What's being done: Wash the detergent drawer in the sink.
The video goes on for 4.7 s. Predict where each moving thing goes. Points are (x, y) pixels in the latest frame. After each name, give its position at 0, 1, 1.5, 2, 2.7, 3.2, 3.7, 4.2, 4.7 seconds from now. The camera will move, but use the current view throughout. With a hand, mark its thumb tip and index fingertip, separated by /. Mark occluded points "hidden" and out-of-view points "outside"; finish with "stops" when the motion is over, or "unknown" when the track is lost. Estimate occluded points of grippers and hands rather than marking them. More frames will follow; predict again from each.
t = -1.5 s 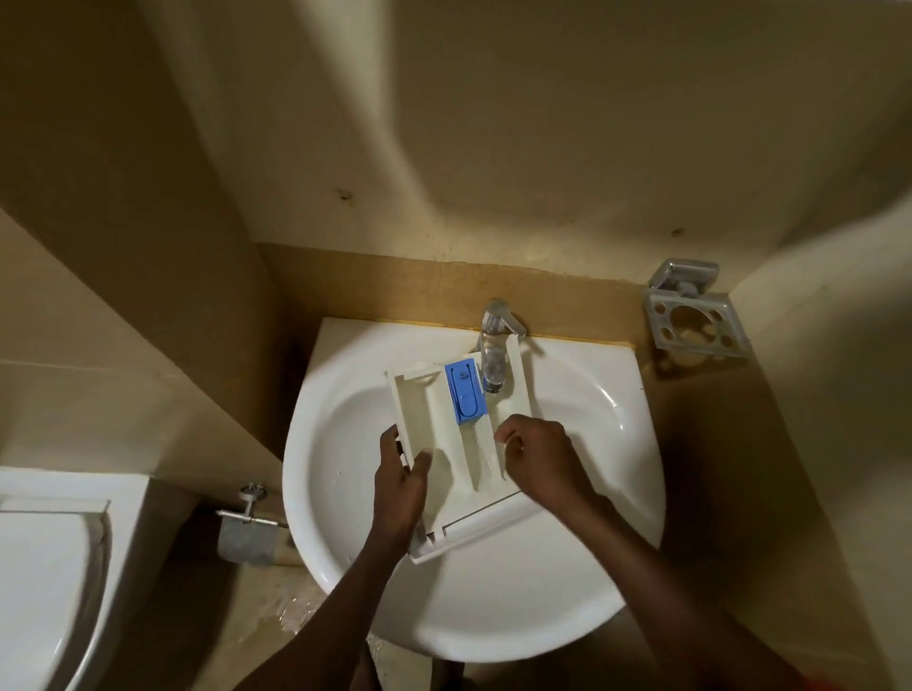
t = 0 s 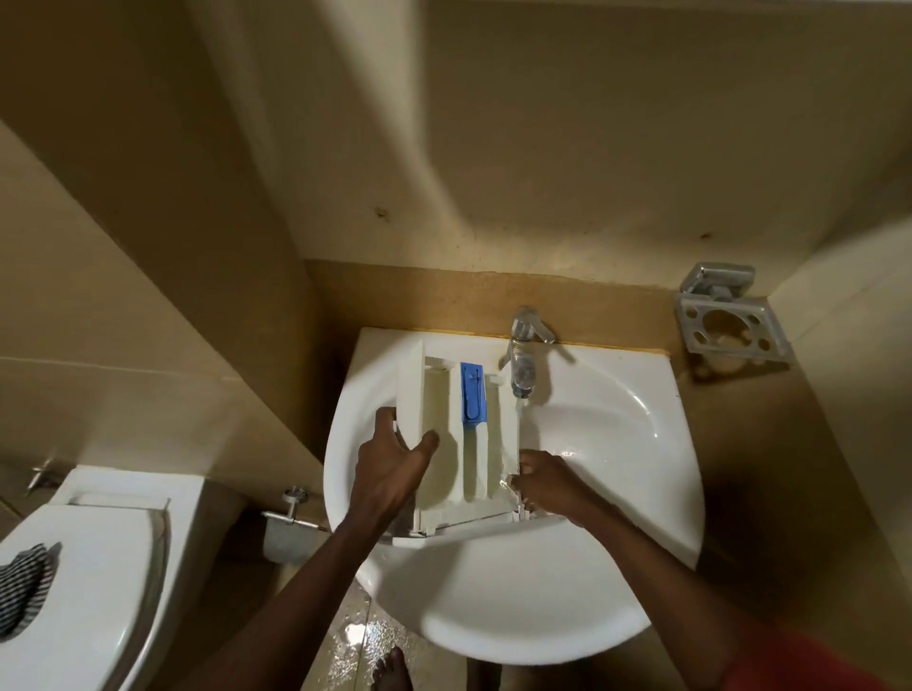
white detergent drawer with blue insert: (462, 449) (439, 446) (440, 451) (447, 455) (430, 451) (453, 458) (445, 448) (454, 447) (441, 438)
left hand: (435, 429)/(411, 416) (447, 473)/(389, 460) (419, 453)/(368, 423) (426, 460)/(380, 433) (384, 467)/(359, 434) (451, 440)/(389, 430) (432, 440)/(383, 427) (434, 440)/(390, 415) (408, 426)/(372, 412)
right hand: (509, 474)/(515, 484) (526, 427)/(489, 440) (534, 435)/(508, 436) (512, 450)/(512, 444) (513, 452)/(511, 443) (525, 423)/(509, 425) (526, 413)/(506, 412) (491, 483)/(484, 497) (501, 565)/(486, 517)

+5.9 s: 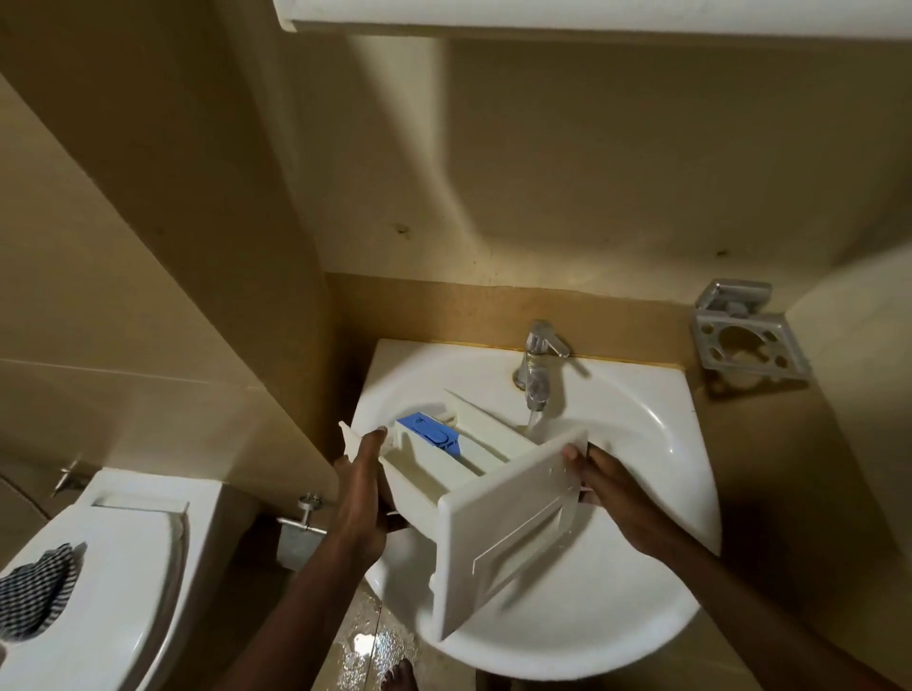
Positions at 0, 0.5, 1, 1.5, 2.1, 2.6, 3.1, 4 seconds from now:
white detergent drawer with blue insert: (467, 492) (451, 480) (423, 478) (434, 472) (436, 460) (461, 444) (499, 397) (539, 371)
left hand: (388, 433)/(383, 447) (371, 434)/(385, 440) (357, 490)/(333, 462) (365, 478)/(362, 458) (358, 437)/(346, 412) (392, 442)/(382, 423) (436, 418)/(411, 357) (440, 398)/(427, 315)
right hand: (562, 449)/(549, 444) (554, 410)/(527, 417) (544, 448)/(531, 434) (530, 443)/(520, 450) (556, 342)/(553, 360) (570, 408)/(566, 413) (616, 417)/(604, 356) (655, 406)/(670, 349)

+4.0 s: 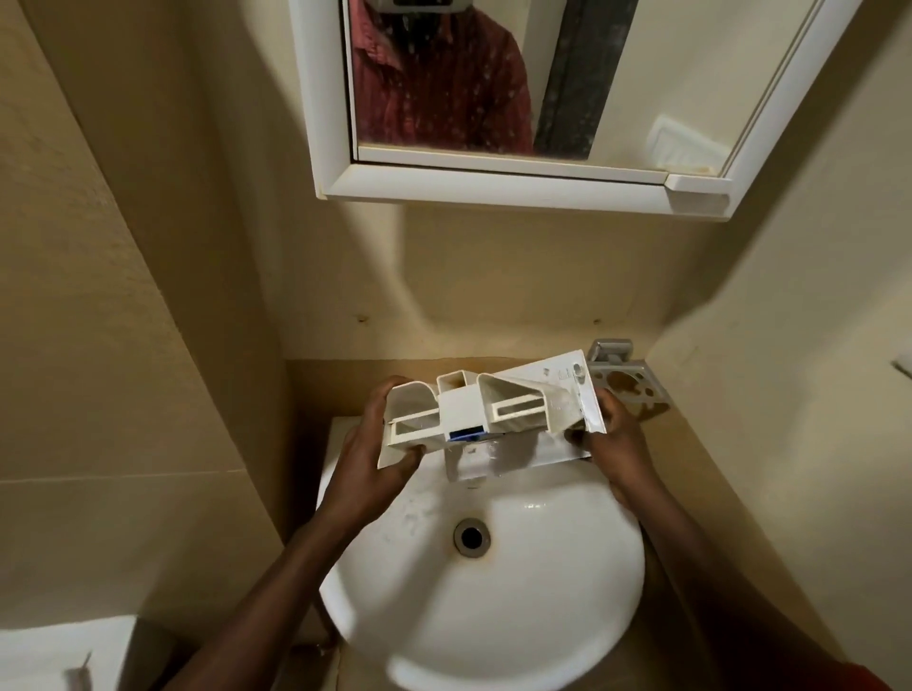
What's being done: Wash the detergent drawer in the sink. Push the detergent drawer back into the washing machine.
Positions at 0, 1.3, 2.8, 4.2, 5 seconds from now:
white detergent drawer with blue insert: (492, 416) (493, 432) (454, 505) hidden hidden
left hand: (421, 448)/(412, 379) (401, 465)/(407, 403) (364, 544)/(333, 453) unknown
right hand: (575, 433)/(577, 390) (573, 421)/(576, 409) (531, 539)/(556, 476) unknown

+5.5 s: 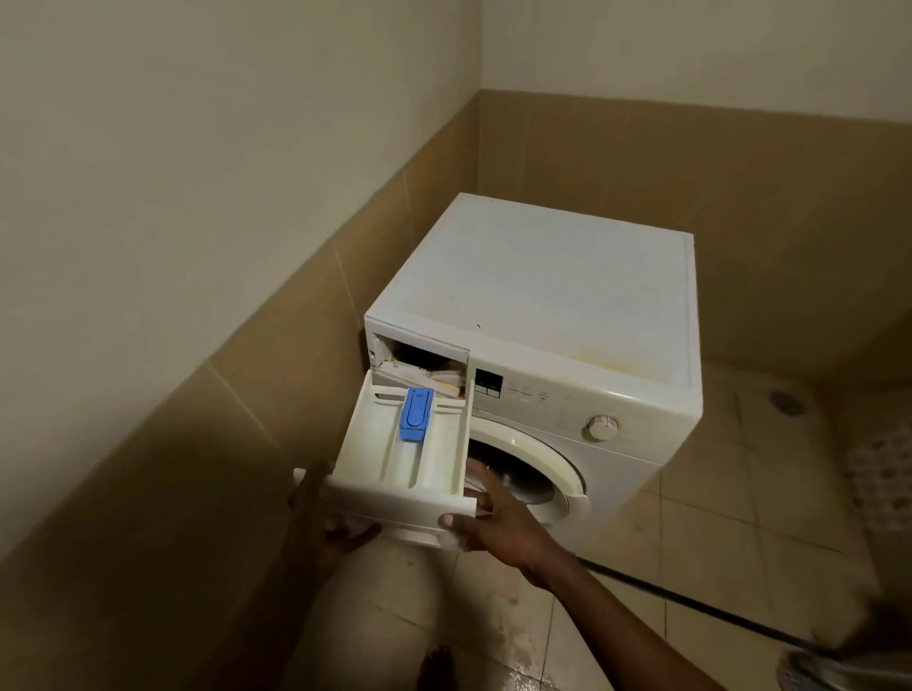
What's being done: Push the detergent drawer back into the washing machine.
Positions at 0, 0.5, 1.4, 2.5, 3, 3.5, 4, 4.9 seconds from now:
white detergent drawer with blue insert: (402, 456) (397, 414) (395, 403) (387, 399) (395, 398) (395, 394) (399, 388) (400, 374)
left hand: (339, 471)/(341, 469) (336, 422)/(339, 426) (344, 416)/(333, 405) (318, 390)/(322, 410) (339, 406)/(333, 416) (338, 394)/(333, 399) (353, 390)/(332, 419) (381, 365)/(371, 386)
right hand: (438, 523)/(462, 454) (420, 467)/(444, 422) (411, 459)/(425, 417) (404, 457)/(410, 444) (418, 444)/(409, 419) (417, 436)/(412, 419) (420, 432)/(423, 420) (415, 395)/(449, 356)

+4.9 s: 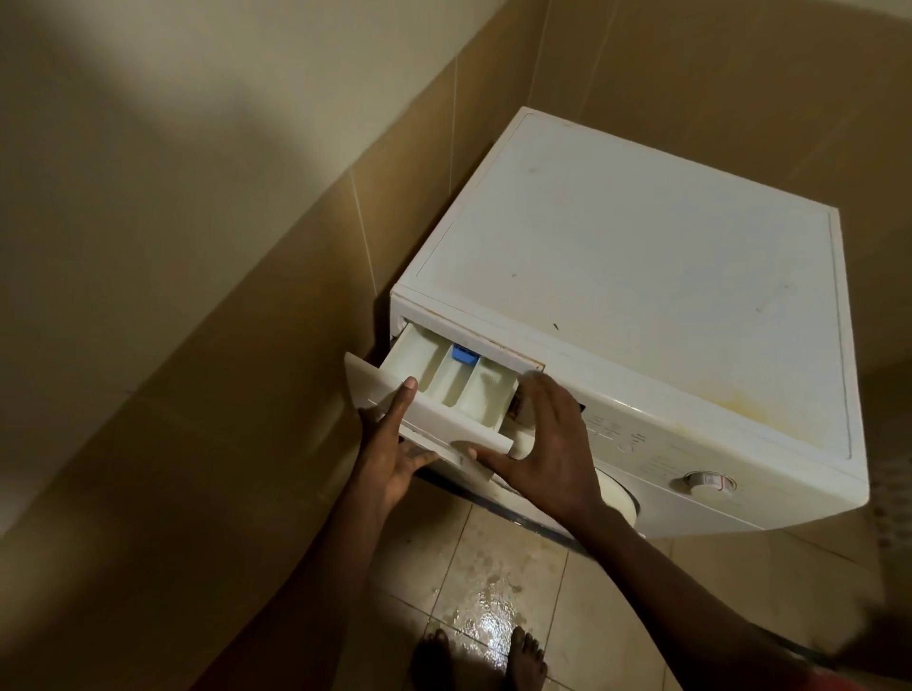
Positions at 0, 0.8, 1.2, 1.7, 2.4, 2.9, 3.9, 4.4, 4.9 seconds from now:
white detergent drawer with blue insert: (445, 396) (444, 376) (453, 364) (454, 362) (461, 370) (462, 367) (439, 396) (426, 406) (435, 403)
left hand: (422, 388)/(394, 391) (454, 350)/(419, 352) (472, 322)/(433, 340) (463, 322)/(417, 344) (470, 340)/(470, 364) (470, 335)/(476, 346) (452, 396)/(433, 397) (429, 431)/(422, 431) (444, 418)/(424, 416)
right hand: (472, 443)/(519, 378) (488, 384)/(520, 322) (498, 366)/(521, 316) (497, 362)/(521, 317) (596, 328)/(615, 321) (591, 332)/(612, 322) stops

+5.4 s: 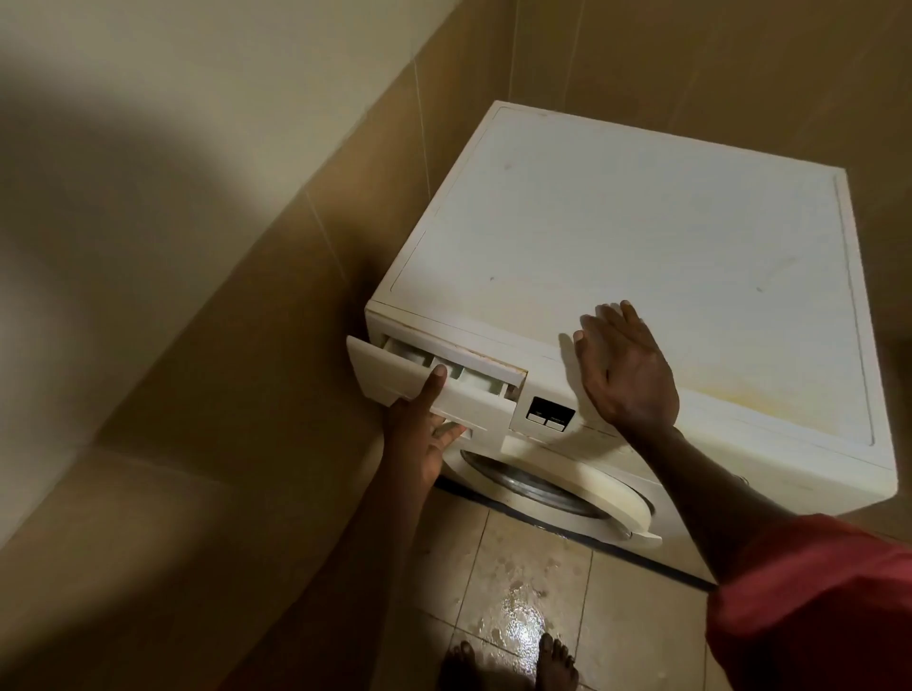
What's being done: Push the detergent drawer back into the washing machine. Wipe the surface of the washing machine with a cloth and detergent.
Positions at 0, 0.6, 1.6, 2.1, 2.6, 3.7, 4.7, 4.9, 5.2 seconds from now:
black and white checkered cloth: hidden hidden hidden outside outside outside outside outside (814, 370)
clear spray bottle with blue nozzle: hidden hidden hidden outside outside outside (788, 689) (688, 593) (522, 520)
left hand: (446, 377)/(427, 383) (459, 339)/(436, 357) (589, 350)/(535, 296) (894, 544)/(880, 474) outside outside (877, 639)/(869, 638) (769, 534)/(744, 525) (564, 437)/(545, 441)
right hand: (584, 334)/(585, 326) (588, 338)/(588, 319) (692, 423)/(706, 379) outside unknown

